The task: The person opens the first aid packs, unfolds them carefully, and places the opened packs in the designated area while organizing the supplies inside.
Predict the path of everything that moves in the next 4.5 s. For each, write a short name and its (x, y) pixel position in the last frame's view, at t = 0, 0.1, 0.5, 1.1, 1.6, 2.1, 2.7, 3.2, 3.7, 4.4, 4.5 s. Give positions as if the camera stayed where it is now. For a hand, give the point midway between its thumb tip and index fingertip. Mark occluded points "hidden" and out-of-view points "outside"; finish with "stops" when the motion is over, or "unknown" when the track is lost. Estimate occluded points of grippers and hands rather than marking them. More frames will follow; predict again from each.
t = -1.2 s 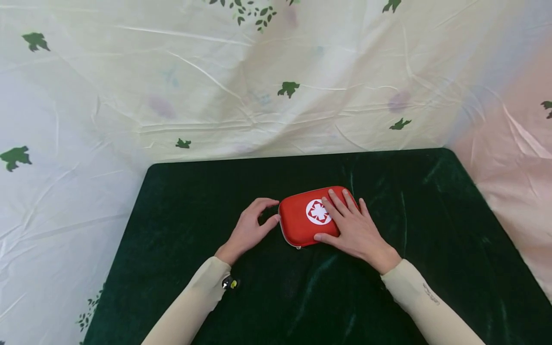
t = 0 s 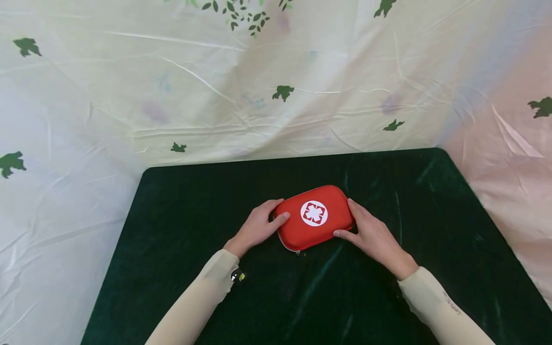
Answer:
red first aid case: (313, 218) (311, 218) (304, 217) stops
left hand: (287, 207) (285, 209) (276, 217) (274, 232) (278, 245) (278, 246) (276, 238) (277, 229) (278, 228) (280, 221) (281, 221)
right hand: (341, 215) (340, 214) (335, 208) (330, 203) (325, 200) (319, 198) (319, 200) (320, 211) unknown

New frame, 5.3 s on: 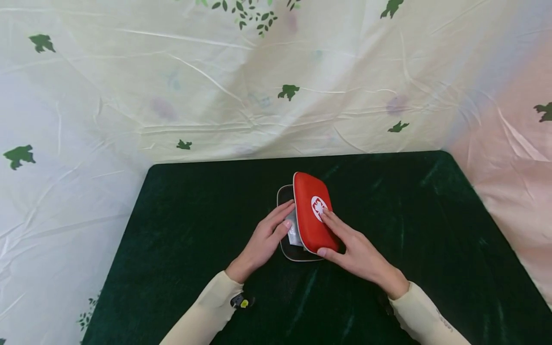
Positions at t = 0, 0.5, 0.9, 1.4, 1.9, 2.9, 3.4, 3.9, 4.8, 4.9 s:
red first aid case: (309, 219) (310, 219) (312, 219) (315, 218) (321, 216) (333, 218) stops
left hand: (294, 212) (303, 208) (300, 210) (283, 212) (285, 225) unknown
right hand: (320, 230) (322, 228) (330, 227) (343, 225) (360, 224) (388, 211) (384, 211) (379, 217) (375, 211) (373, 209)

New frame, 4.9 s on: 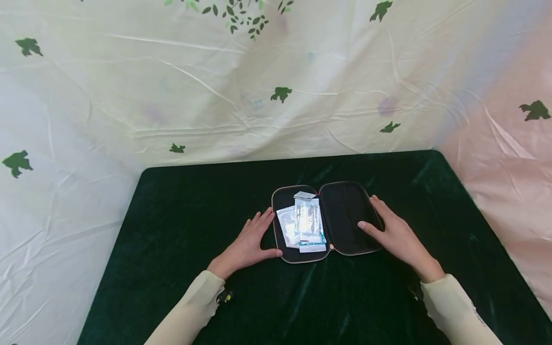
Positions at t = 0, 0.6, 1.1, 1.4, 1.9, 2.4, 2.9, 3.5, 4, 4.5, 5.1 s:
small square white sachet: (304, 196) (304, 196) (304, 196) (303, 196) (303, 198) (302, 199) (305, 197) (321, 193) (340, 193) (342, 193) (311, 187)
right hand: (366, 210) (328, 197) (306, 196) (302, 200) (302, 200) (302, 201) (308, 196) (328, 189) (348, 189) (350, 188) (316, 179)

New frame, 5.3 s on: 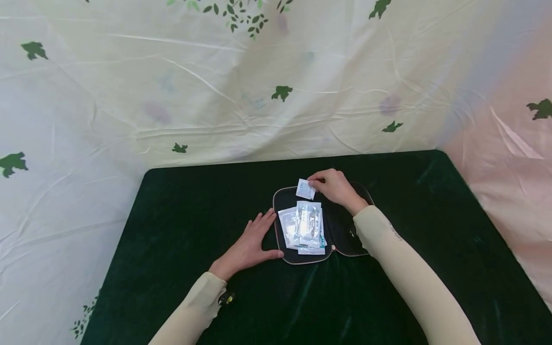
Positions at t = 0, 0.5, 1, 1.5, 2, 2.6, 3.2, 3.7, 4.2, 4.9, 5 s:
silver foil packet: (309, 224) (309, 224) (309, 224) (309, 223) (311, 222) (313, 221) (311, 218) (316, 217) (326, 211) (365, 207) (366, 208)
right hand: (310, 182) (311, 183) (323, 199) (320, 210) (320, 214) (321, 212) (320, 210) (322, 210) (331, 200) (372, 197) (374, 198)

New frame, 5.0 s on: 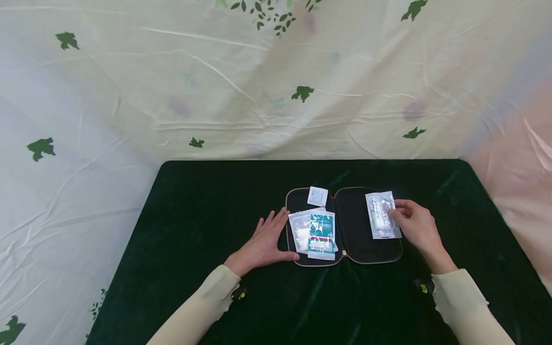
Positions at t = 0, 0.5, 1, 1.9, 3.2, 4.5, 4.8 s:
silver foil packet: (383, 216) (386, 218) (383, 217) (368, 218) (360, 224) (351, 225) (351, 225)
right hand: (391, 205) (393, 207) (387, 205) (375, 206) (369, 208) (389, 215) (386, 215)

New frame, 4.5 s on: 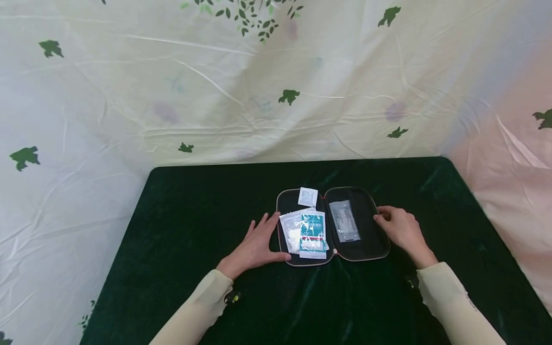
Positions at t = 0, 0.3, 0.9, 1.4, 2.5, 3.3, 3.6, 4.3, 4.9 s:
red first aid case: (331, 225) (329, 225) (320, 225) hidden hidden hidden hidden hidden (319, 224)
teal and white wipe packets: (312, 233) (312, 233) (312, 233) (312, 233) (312, 233) (297, 229) (297, 230) (305, 223) (319, 218)
right hand: (377, 212) (374, 213) (365, 212) (364, 204) (321, 217) (308, 222) (307, 225) (314, 214) (331, 207)

